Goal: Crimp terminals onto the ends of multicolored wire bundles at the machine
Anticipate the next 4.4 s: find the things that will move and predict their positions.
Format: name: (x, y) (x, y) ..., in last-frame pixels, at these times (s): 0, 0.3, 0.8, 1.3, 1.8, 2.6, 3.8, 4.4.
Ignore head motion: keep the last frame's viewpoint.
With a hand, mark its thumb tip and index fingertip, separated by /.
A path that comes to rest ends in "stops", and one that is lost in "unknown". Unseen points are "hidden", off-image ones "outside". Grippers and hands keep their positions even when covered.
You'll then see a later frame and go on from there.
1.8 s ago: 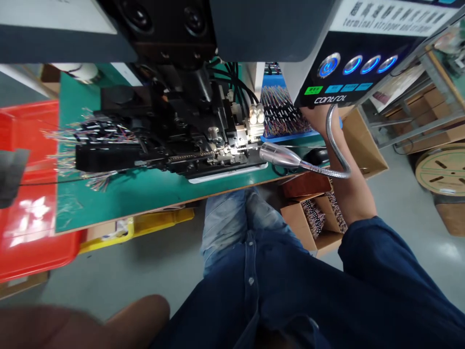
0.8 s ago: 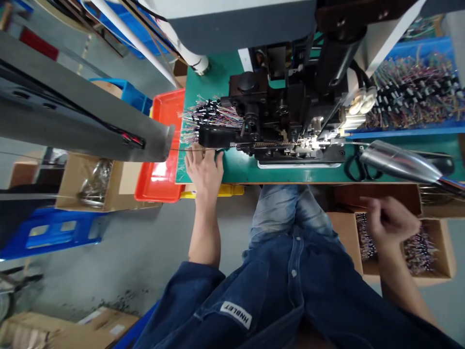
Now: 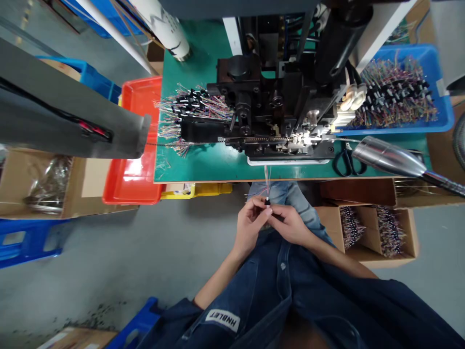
multicolored wire bundle with black sleeve: (267, 201) (280, 208) (292, 205) (280, 198) (299, 201) (296, 198) (287, 181) (290, 171)
left hand: (270, 210)/(265, 211) (274, 189)/(277, 189) (295, 192)/(294, 194) (276, 177)/(278, 184) (299, 197)/(293, 194) (296, 193)/(289, 195) (287, 173)/(282, 176) (286, 163)/(281, 166)
right hand: (260, 217)/(266, 225) (284, 222)/(283, 240) (295, 185)/(300, 199) (299, 198)/(303, 214) (297, 183)/(297, 188) (302, 179)/(298, 171) (293, 163)/(283, 166) (295, 144)/(285, 160)

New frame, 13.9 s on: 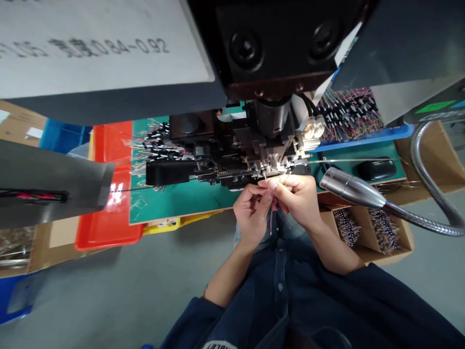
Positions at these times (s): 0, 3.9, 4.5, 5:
multicolored wire bundle with black sleeve: (272, 198) (335, 233) hidden hidden
left hand: (270, 192)/(267, 197) (341, 241)/(340, 237) (317, 249)/(328, 250) (198, 188)/(188, 178)
right hand: (264, 182)/(260, 189) (316, 244)/(316, 246) (384, 95)/(380, 110) unknown

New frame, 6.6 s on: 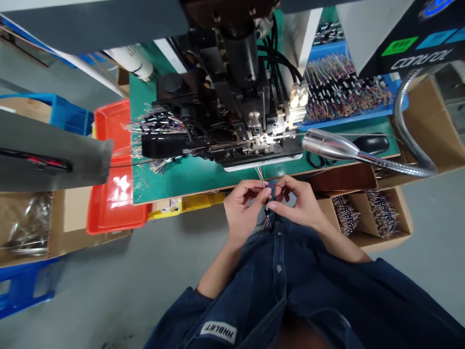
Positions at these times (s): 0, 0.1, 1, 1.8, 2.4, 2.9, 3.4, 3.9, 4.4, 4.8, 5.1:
multicolored wire bundle with black sleeve: (267, 204) (268, 204) (267, 193) (273, 189) (274, 190) (276, 198) (263, 185) (257, 174) (256, 170) stops
left hand: (269, 190)/(265, 187) (270, 191)/(266, 187) (264, 183)/(262, 188) (272, 189)/(265, 191) (271, 187)/(266, 192) (276, 195)/(270, 197) (266, 178)/(261, 183) (258, 168)/(257, 172) (254, 166)/(253, 170) stops
right hand: (265, 205)/(276, 198) (262, 204)/(280, 200) (293, 186)/(277, 198) (268, 185)/(269, 188) (267, 187)/(268, 188) (270, 172)/(272, 179) (265, 172)/(259, 172) (260, 163)/(249, 163) (260, 149)/(253, 162) (259, 145)/(254, 159) (255, 153)/(250, 157)

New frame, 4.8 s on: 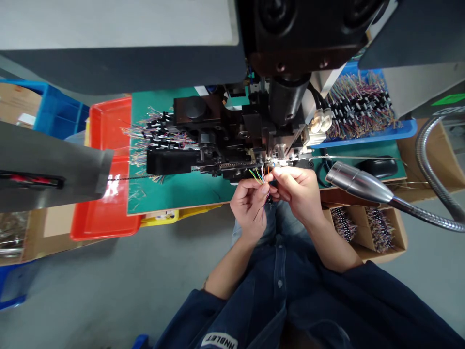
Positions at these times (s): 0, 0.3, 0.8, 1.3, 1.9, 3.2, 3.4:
right hand: (274, 167)/(266, 180) (269, 176)/(262, 179) (273, 170)/(266, 183) stops

